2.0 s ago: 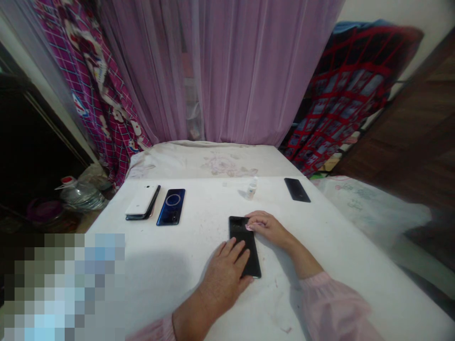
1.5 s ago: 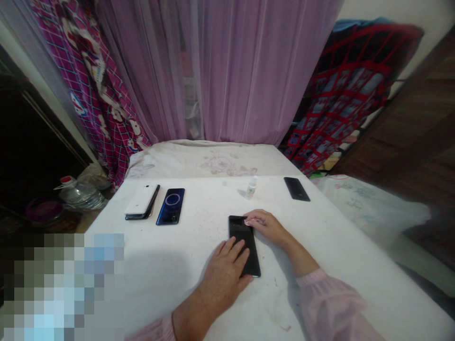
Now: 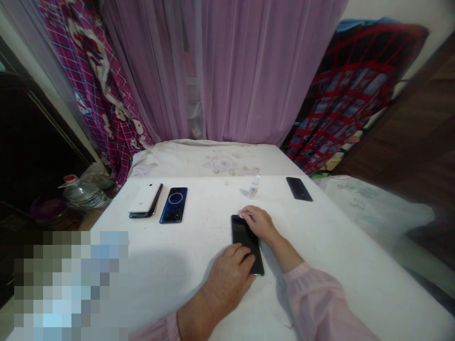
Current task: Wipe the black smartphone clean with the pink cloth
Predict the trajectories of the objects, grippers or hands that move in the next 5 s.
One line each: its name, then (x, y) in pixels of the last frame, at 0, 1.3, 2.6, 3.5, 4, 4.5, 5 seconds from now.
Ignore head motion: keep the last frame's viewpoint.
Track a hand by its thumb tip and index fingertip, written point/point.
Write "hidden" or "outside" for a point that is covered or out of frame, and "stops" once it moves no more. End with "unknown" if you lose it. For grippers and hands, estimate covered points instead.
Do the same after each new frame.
small pink cloth: (243, 216) (239, 223) (236, 219) (239, 230) (238, 215) (246, 226) (250, 225)
right hand: (242, 214)/(239, 216) (238, 222)/(234, 225) (234, 218)/(230, 221) (238, 229)/(234, 232) (237, 214)/(234, 215) (246, 225)/(243, 228) (249, 224)/(245, 226)

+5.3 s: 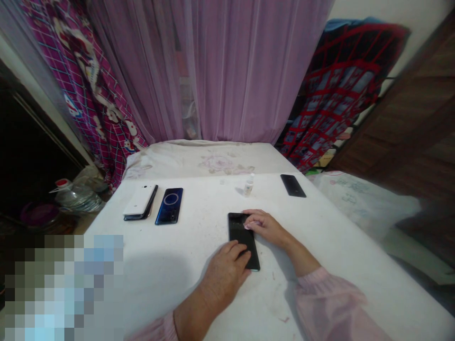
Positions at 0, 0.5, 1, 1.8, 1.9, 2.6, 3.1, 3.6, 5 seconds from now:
small pink cloth: (249, 225) (250, 219) (251, 214) (250, 216) (250, 218) (249, 212) (250, 221) (251, 222) (252, 227)
right hand: (249, 224)/(245, 228) (249, 219)/(246, 221) (249, 214)/(246, 215) (249, 215)/(247, 217) (249, 217)/(247, 220) (247, 213)/(244, 215) (248, 219)/(246, 223) (248, 221)/(247, 224) (251, 226)/(248, 228)

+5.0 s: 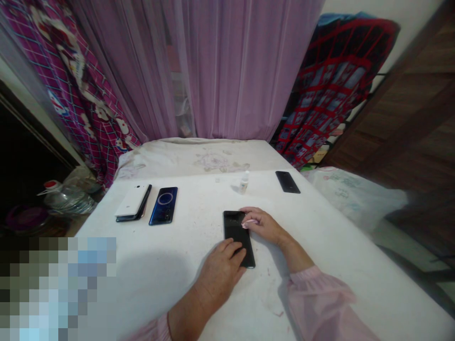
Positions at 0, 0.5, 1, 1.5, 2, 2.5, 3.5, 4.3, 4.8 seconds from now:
small pink cloth: (247, 224) (244, 213) (245, 221) (245, 221) (243, 211) (246, 224) (242, 211) (247, 227) (243, 211)
right hand: (246, 224)/(243, 226) (242, 213)/(239, 214) (244, 220)/(240, 223) (244, 220)/(241, 223) (242, 212)/(238, 214) (245, 223)/(241, 226) (242, 210)/(237, 212) (246, 226)/(243, 229) (242, 211)/(238, 212)

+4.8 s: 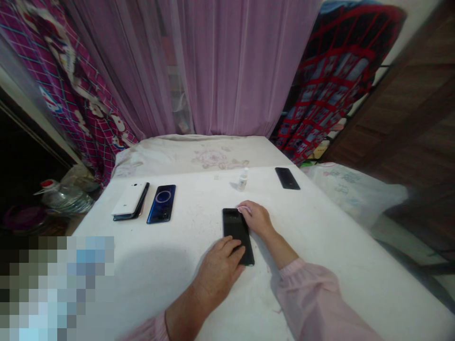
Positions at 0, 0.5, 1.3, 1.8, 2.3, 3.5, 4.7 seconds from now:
small pink cloth: (242, 208) (244, 217) (242, 215) (241, 210) (245, 229) (242, 219) (240, 210)
right hand: (241, 208)/(237, 209) (242, 216)/(238, 219) (239, 215)/(236, 216) (239, 211)/(235, 212) (244, 232)/(240, 232) (241, 219)/(236, 221) (239, 210)/(235, 211)

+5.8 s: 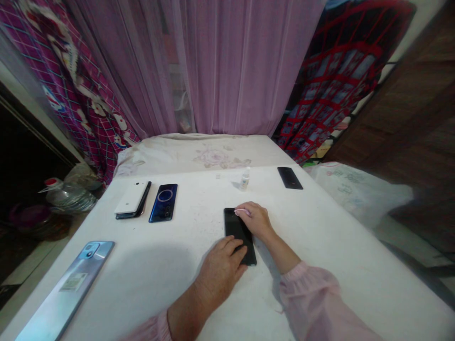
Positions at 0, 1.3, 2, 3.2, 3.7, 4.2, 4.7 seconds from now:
small pink cloth: (240, 210) (237, 216) (238, 219) (235, 214) (232, 223) (230, 210) (229, 219)
right hand: (238, 211)/(234, 212) (235, 215)/(231, 215) (236, 218)/(232, 219) (232, 213)/(229, 214) (230, 224)/(227, 224) (229, 211)/(225, 213) (228, 219)/(224, 222)

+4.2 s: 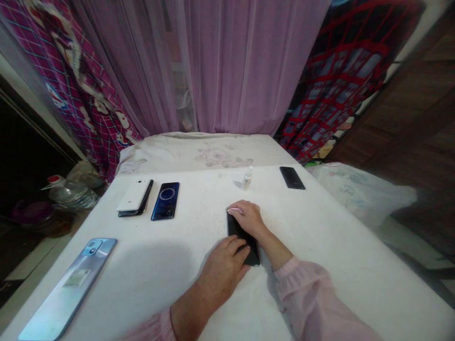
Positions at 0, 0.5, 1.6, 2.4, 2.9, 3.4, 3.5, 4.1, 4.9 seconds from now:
black smartphone: (243, 236) (243, 236) (243, 236) (241, 240) (231, 223) (233, 228) (232, 229) (229, 230) (227, 227)
small pink cloth: (232, 209) (231, 218) (235, 199) (270, 212) (267, 211) (251, 211) (239, 211) (231, 220) (230, 222)
left hand: (248, 264)/(252, 249) (249, 266)/(251, 250) (249, 267)/(252, 249) (239, 228)/(253, 226) (211, 232)/(221, 215) (223, 244)/(215, 212) (225, 243)/(217, 213) stops
right hand: (231, 210)/(227, 211) (230, 218)/(226, 220) (233, 200)/(230, 199) (271, 202)/(265, 205) (274, 204)/(263, 203) (256, 208)/(250, 208) (243, 210)/(237, 209) (232, 218)/(227, 220) (228, 219)/(226, 223)

